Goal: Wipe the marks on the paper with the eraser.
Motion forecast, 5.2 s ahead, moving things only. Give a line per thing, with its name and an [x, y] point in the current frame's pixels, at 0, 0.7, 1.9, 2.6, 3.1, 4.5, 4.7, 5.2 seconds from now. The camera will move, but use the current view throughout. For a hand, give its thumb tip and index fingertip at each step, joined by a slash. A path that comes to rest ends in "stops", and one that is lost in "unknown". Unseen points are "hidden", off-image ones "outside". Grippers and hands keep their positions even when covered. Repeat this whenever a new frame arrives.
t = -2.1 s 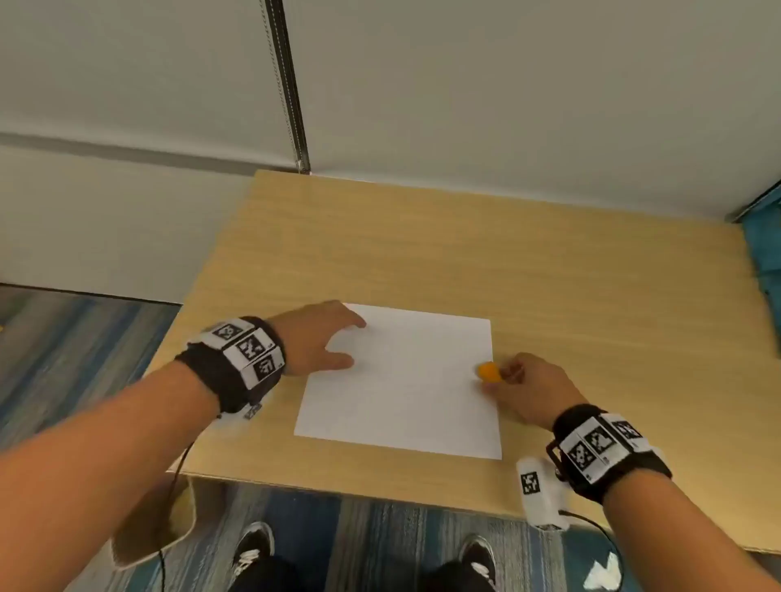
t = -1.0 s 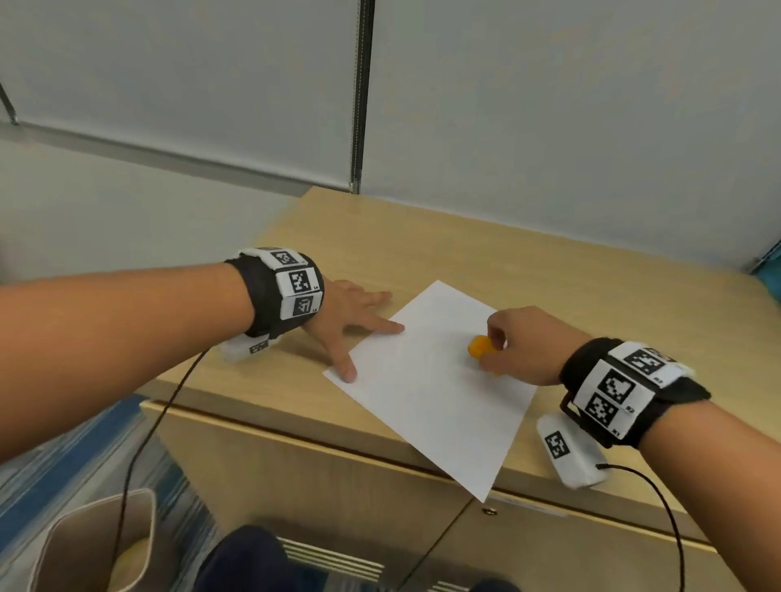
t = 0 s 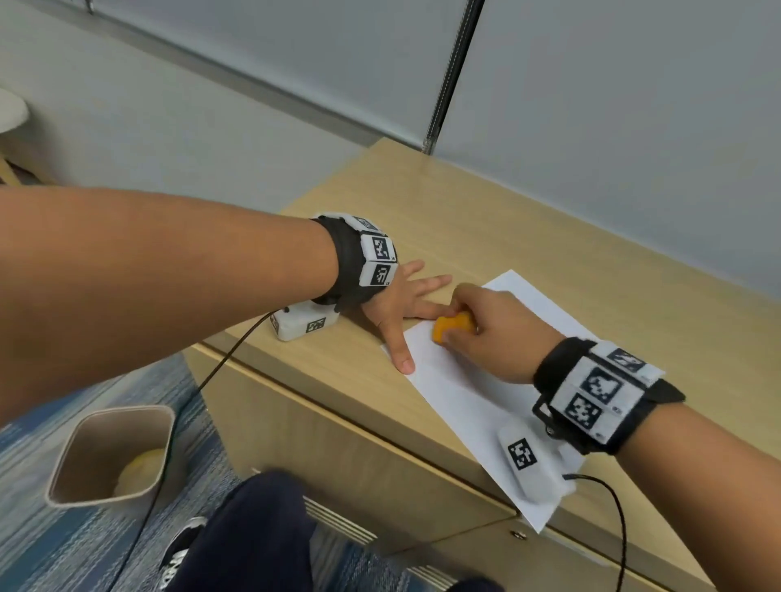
orange eraser: [454, 326] [438, 354] [440, 345] [442, 338] [450, 328] [443, 373] [467, 318] [492, 323]
left hand: [402, 370]/[455, 306] [403, 372]/[456, 309] [399, 374]/[455, 307] [398, 378]/[456, 303] [398, 378]/[456, 303] [400, 381]/[459, 301] [400, 381]/[462, 299] [424, 366]/[461, 297]
right hand: [435, 336]/[447, 330] [425, 365]/[442, 358] [428, 354]/[447, 349] [436, 345]/[462, 349] [443, 330]/[471, 336] [427, 388]/[452, 382] [455, 325]/[486, 329] [482, 317]/[503, 327]

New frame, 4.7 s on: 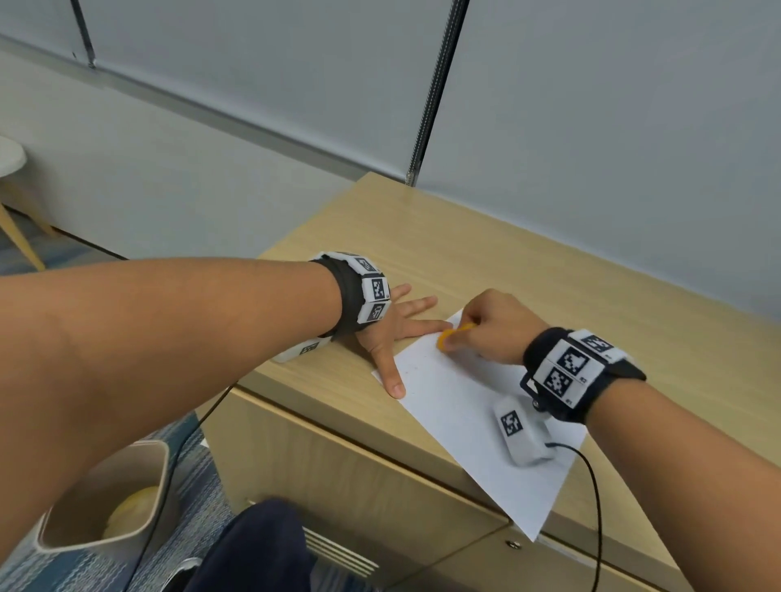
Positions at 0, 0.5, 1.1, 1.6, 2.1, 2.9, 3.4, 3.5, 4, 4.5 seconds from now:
white sheet of paper: [493, 403] [489, 400] [476, 405] [476, 407] [475, 406] [476, 407] [477, 404] [480, 404] [500, 402] [504, 415]
orange eraser: [453, 336] [476, 339] [429, 340] [449, 321] [420, 344] [443, 322] [456, 322] [472, 325] [486, 359] [473, 340]
left hand: [392, 397]/[447, 318] [414, 382]/[447, 316] [397, 392]/[441, 318] [401, 396]/[442, 314] [399, 394]/[439, 318] [401, 394]/[443, 312] [404, 396]/[442, 313] [405, 395]/[442, 311] [410, 390]/[449, 301] [428, 388]/[468, 316]
right hand: [442, 342]/[470, 345] [466, 334]/[486, 343] [421, 339]/[451, 347] [437, 323]/[464, 331] [419, 341]/[452, 348] [435, 323]/[469, 332] [456, 317]/[487, 326] [469, 322]/[496, 333] [484, 355]/[507, 366] [463, 342]/[472, 334]

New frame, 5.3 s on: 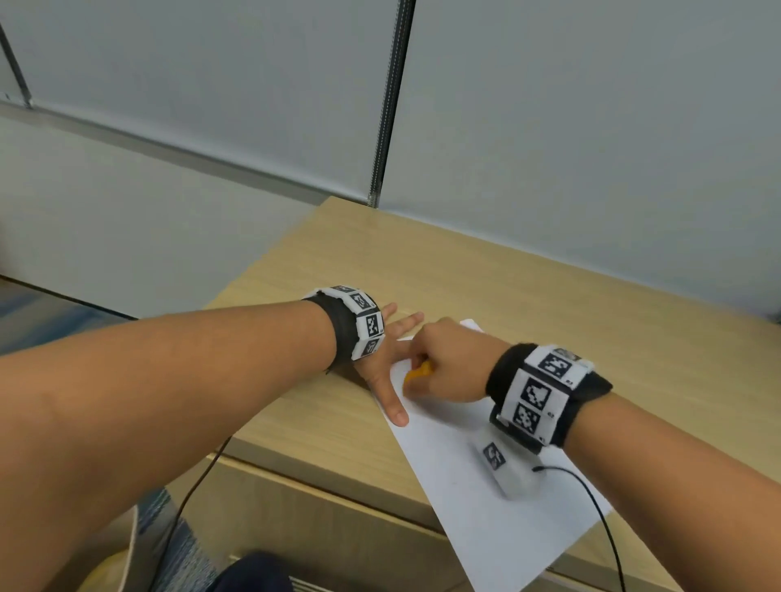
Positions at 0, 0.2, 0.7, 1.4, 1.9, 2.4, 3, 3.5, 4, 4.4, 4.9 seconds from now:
white sheet of paper: [481, 446] [483, 447] [482, 447] [482, 443] [474, 432] [470, 429] [473, 430] [479, 431] [476, 431] [479, 428] [482, 427]
orange eraser: [419, 372] [443, 345] [417, 385] [480, 377] [458, 379] [419, 372] [408, 391] [420, 357] [424, 345] [402, 369] [436, 372]
left hand: [403, 424]/[431, 342] [408, 428]/[447, 335] [402, 427]/[431, 345] [417, 437]/[433, 338] [403, 425]/[416, 338] [399, 457]/[425, 347] [399, 457]/[423, 355] [393, 452]/[422, 343] [390, 450]/[420, 342] [397, 451]/[415, 354] [396, 449]/[414, 338]
right hand: [413, 379]/[433, 382] [433, 349]/[452, 354] [407, 396]/[426, 395] [486, 373]/[501, 378] [452, 386]/[449, 378] [407, 383]/[428, 379] [399, 405]/[418, 399] [408, 370]/[429, 370] [408, 360]/[433, 359] [392, 381]/[408, 381] [460, 358]/[490, 367]

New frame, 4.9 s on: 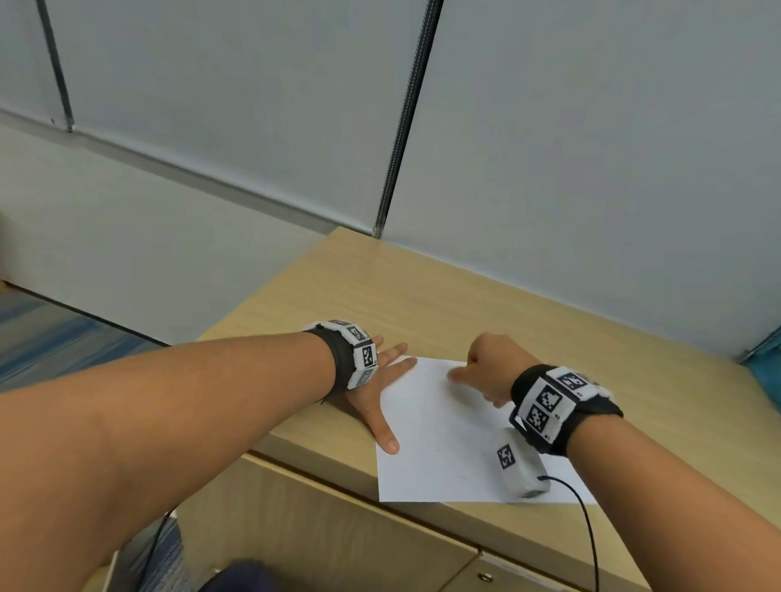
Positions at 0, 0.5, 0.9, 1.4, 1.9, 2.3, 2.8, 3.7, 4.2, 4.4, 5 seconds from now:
white sheet of paper: [469, 433] [464, 429] [447, 425] [445, 426] [445, 427] [443, 427] [445, 430] [449, 430] [454, 431] [463, 433] [465, 436]
orange eraser: [430, 383] [459, 388] [437, 391] [406, 389] [398, 384] [406, 370] [411, 365] [448, 386] [458, 390] [462, 395] [418, 365]
left hand: [392, 447]/[411, 354] [403, 449]/[396, 387] [382, 435]/[418, 351] [377, 435]/[417, 362] [370, 432]/[420, 357] [380, 440]/[427, 360] [370, 436]/[420, 353] [413, 484]/[430, 394] [380, 414]/[416, 343] [383, 424]/[414, 348] [399, 436]/[420, 351]
right hand: [451, 372]/[477, 381] [456, 389]/[472, 398] [434, 388]/[451, 389] [395, 393]/[397, 388] [385, 397]/[395, 388] [392, 386]/[404, 376] [399, 382]/[410, 374] [439, 384]/[458, 385] [448, 394]/[462, 392] [449, 399]/[460, 393] [406, 375]/[420, 371]

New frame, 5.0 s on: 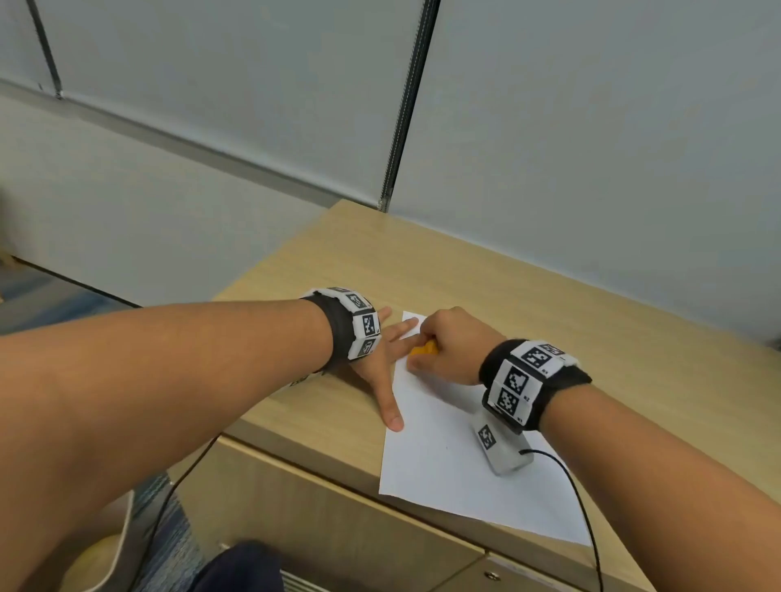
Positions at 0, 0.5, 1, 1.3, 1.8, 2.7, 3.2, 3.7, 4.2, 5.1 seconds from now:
white sheet of paper: [473, 428] [476, 429] [477, 430] [476, 430] [476, 430] [463, 424] [459, 422] [470, 426] [468, 430] [468, 433]
orange eraser: [423, 350] [414, 385] [418, 394] [414, 392] [419, 384] [477, 375] [476, 383] [452, 363] [413, 361] [410, 362]
left hand: [400, 430]/[426, 334] [392, 427]/[422, 343] [393, 426]/[424, 341] [393, 428]/[423, 345] [392, 429]/[423, 340] [422, 451]/[402, 354] [409, 339]/[402, 339] [387, 403]/[424, 329] [386, 409]/[431, 344] [390, 419]/[429, 354]
right hand: [409, 361]/[425, 357] [398, 401]/[416, 390] [404, 409]/[422, 399] [402, 408]/[420, 397] [409, 401]/[427, 391] [472, 380]/[482, 382] [477, 384]/[478, 382] [442, 371]/[453, 370] [405, 371]/[419, 370] [400, 380]/[417, 374]

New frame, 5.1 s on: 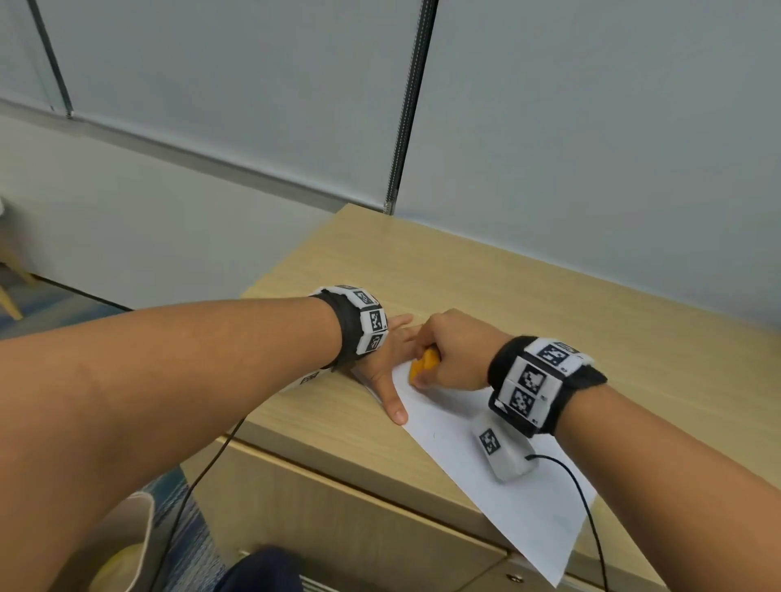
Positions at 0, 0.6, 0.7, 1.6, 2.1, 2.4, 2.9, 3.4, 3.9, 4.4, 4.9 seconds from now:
orange eraser: [423, 364] [431, 355] [432, 345] [419, 374] [483, 346] [507, 391] [496, 385] [445, 377] [450, 353] [424, 390] [443, 354]
left hand: [406, 422]/[441, 355] [405, 427]/[446, 343] [401, 422]/[442, 333] [408, 426]/[438, 350] [403, 421]/[432, 328] [430, 428]/[427, 332] [416, 393]/[429, 341] [401, 421]/[447, 343] [403, 422]/[445, 343] [402, 422]/[438, 348] [405, 423]/[445, 343]
right hand: [414, 382]/[431, 375] [421, 372]/[436, 365] [422, 355]/[438, 351] [411, 388]/[430, 382] [473, 351]/[493, 361] [505, 392]/[528, 400] [491, 386]/[504, 392] [434, 392]/[453, 388] [440, 366]/[463, 364] [415, 408]/[437, 403] [436, 366]/[458, 366]

